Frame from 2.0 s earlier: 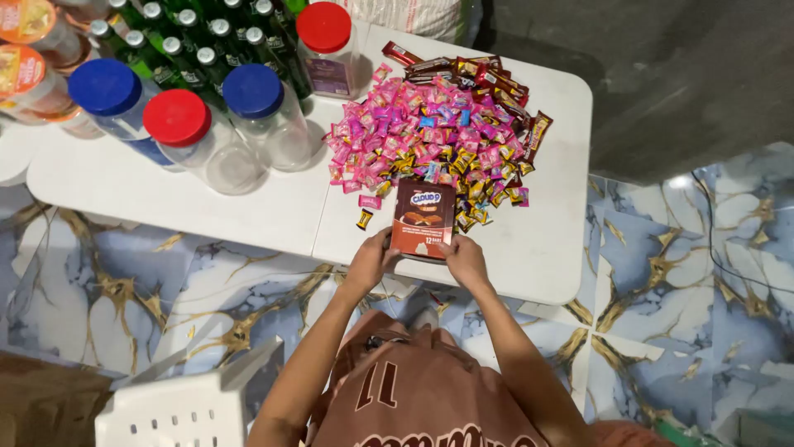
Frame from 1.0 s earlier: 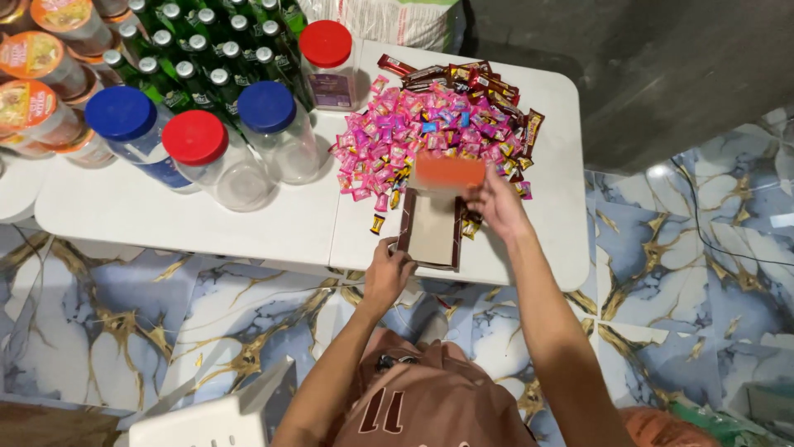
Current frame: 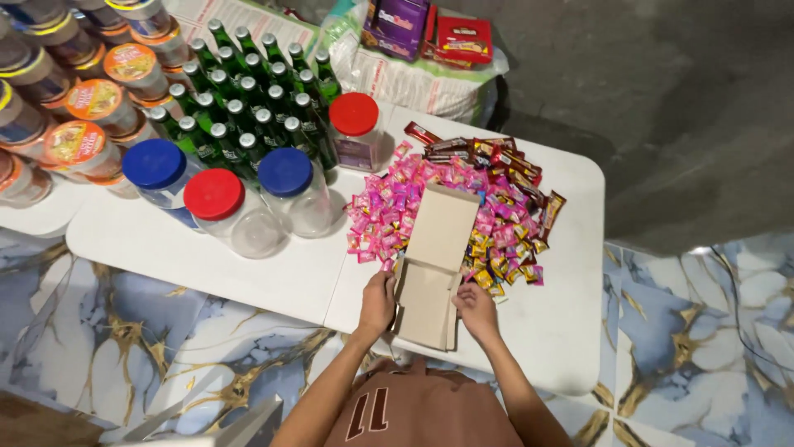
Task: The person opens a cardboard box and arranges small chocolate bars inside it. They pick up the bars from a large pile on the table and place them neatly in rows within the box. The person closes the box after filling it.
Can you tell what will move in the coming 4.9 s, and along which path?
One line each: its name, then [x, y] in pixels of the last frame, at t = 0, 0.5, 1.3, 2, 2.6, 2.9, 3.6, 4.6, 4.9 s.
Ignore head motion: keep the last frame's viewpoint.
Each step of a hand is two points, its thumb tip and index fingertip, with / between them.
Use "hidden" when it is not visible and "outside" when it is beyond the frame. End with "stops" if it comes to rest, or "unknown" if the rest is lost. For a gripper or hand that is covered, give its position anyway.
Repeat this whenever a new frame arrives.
brown Cloud 9 cardboard box: [434, 269] [427, 262] [404, 258] [411, 258] stops
red and yellow Beng-Beng bar: hidden hidden hidden hidden [499, 173] [505, 180] [454, 173] [403, 149] [403, 149]
left hand: [391, 277]/[391, 276] [386, 265]/[382, 272] [365, 248]/[357, 249] [512, 281]/[537, 264] [478, 180]/[487, 162] [496, 185]/[494, 159] [443, 160]/[439, 156] [378, 258]/[369, 248] [419, 188]/[416, 172]
right hand: [453, 298]/[455, 291] [440, 291]/[442, 288] [422, 284]/[429, 280] [456, 270]/[460, 267] [526, 194]/[521, 180] [525, 194]/[524, 180] [480, 180]/[483, 166] [437, 260]/[444, 261] [467, 172]/[467, 171]

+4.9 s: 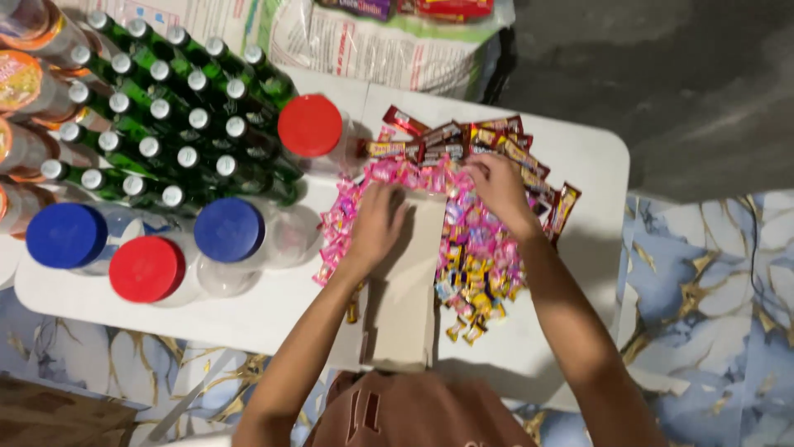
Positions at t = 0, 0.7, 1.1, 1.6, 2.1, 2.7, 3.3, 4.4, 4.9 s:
brown Cloud 9 chocolate bar: [440, 134] [444, 136] [459, 143] [403, 232] [403, 263] [400, 283] [402, 285] [396, 288] [411, 285]
left hand: [405, 206]/[399, 186] [430, 150]/[432, 128] [442, 152]/[439, 129] [410, 243]/[397, 229] [378, 257]/[381, 255] [371, 275]/[365, 273] [372, 285]/[367, 280] [376, 283]/[355, 260] [403, 257]/[389, 239]
right hand: [467, 168]/[467, 163] [449, 138]/[450, 134] [480, 144]/[484, 134] [424, 238]/[430, 223] [429, 263]/[436, 246] [427, 280]/[429, 273] [426, 286]/[431, 283] [419, 278]/[431, 272] [446, 261]/[459, 250]

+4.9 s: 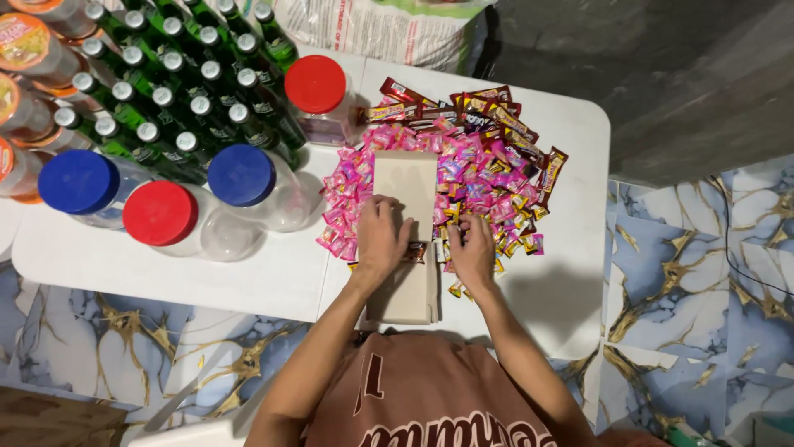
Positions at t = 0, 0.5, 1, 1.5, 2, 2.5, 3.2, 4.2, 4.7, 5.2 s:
brown Cloud 9 chocolate bar: [437, 113] [437, 113] [437, 113] [443, 125] [449, 138] [476, 126] [446, 201] [408, 265] [407, 273] [402, 275]
left hand: [408, 221]/[395, 203] [500, 180]/[494, 164] [520, 153]/[520, 134] [467, 131]/[467, 110] [435, 136]/[447, 120] [470, 121]/[478, 101] [437, 216]/[430, 200] [392, 271]/[381, 254] [390, 275]/[381, 264] [382, 275]/[375, 252]
right hand: [448, 229]/[460, 218] [532, 185]/[537, 183] [545, 160]/[549, 160] [530, 140]/[532, 138] [481, 133]/[474, 112] [502, 125]/[499, 113] [467, 198]/[465, 188] [424, 272]/[423, 259] [423, 277]/[420, 267] [418, 274]/[417, 265]

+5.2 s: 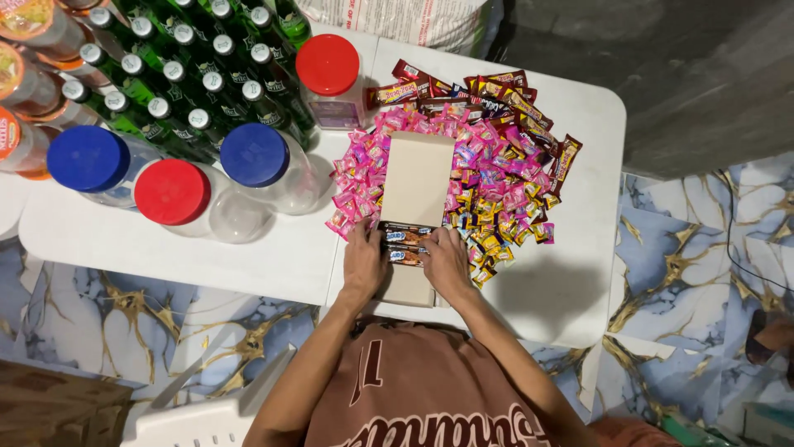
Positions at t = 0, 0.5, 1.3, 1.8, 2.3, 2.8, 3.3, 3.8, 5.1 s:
brown Cloud 9 chocolate bar: [444, 102] [444, 102] [444, 102] [444, 102] [444, 102] [461, 116] [462, 118] [493, 133] [416, 244]
left hand: [385, 255]/[379, 232] [365, 254]/[372, 226] [380, 249]/[379, 232] [421, 212]/[417, 193] [502, 168]/[504, 149] [464, 121]/[461, 112] [466, 130]/[464, 112] [483, 122]/[482, 96] [395, 237]/[391, 229]
right hand: [422, 255]/[421, 246] [426, 247]/[434, 232] [412, 254]/[411, 245] [445, 232]/[447, 221] [512, 200]/[513, 189] [512, 119]/[509, 108] [498, 131]/[489, 119] [533, 126]/[519, 127] [425, 250]/[427, 234]

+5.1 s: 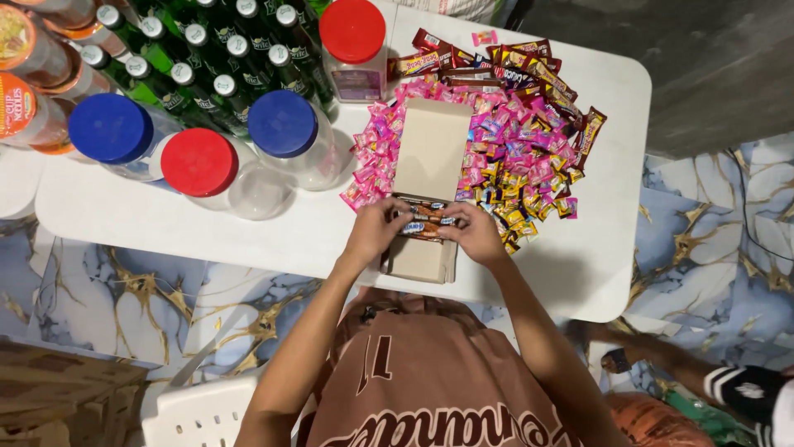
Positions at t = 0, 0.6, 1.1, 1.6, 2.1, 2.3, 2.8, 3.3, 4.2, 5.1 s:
brown Cloud 9 chocolate bar: [428, 226] [419, 248] [414, 252] [417, 251] stops
brown Cloud 9 chocolate bar: [469, 75] [469, 75] [469, 75] [469, 75] [469, 75] [469, 75] [469, 75] [481, 81] [488, 76] [453, 154]
left hand: [409, 218]/[405, 209] [395, 241]/[401, 242] [392, 247]/[398, 240] [391, 257]/[401, 236] [396, 253]/[406, 232] [416, 237]/[420, 215] [464, 147]/[469, 120] [455, 103]/[452, 76] [474, 63]/[468, 60] [438, 163]/[434, 148]
right hand: [439, 232]/[441, 216] [434, 252]/[435, 250] [428, 251]/[432, 248] [424, 266]/[430, 234] [420, 259]/[429, 233] [426, 234]/[435, 217] [516, 136]/[527, 125] [504, 81]/[508, 73] [511, 88]/[510, 74] [464, 167]/[478, 140]

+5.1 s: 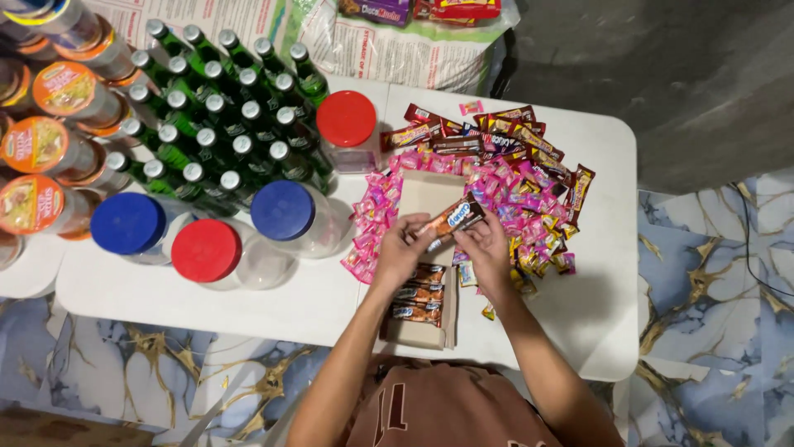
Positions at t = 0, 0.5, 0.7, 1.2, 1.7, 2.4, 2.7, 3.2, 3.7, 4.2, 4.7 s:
brown Cloud 9 chocolate bar: [448, 221] [437, 279] [432, 291] [439, 313] [420, 326] stops
left hand: [434, 233]/[429, 218] [424, 262]/[416, 240] [422, 278]/[420, 251] [418, 314]/[419, 293] [394, 326]/[414, 304] [399, 322]/[406, 318] [400, 322]/[404, 318] [395, 323]/[408, 304] [390, 303]/[381, 303] [389, 274]/[384, 258] [460, 157]/[450, 142]
right hand: [460, 235]/[471, 208] [447, 277]/[440, 252] [443, 289]/[439, 268] [460, 312]/[458, 296] [433, 326]/[442, 316] [443, 320]/[441, 311] [441, 322]/[449, 306] [455, 307]/[457, 287] [455, 302]/[457, 291] [464, 289]/[467, 292] [491, 164]/[492, 156]

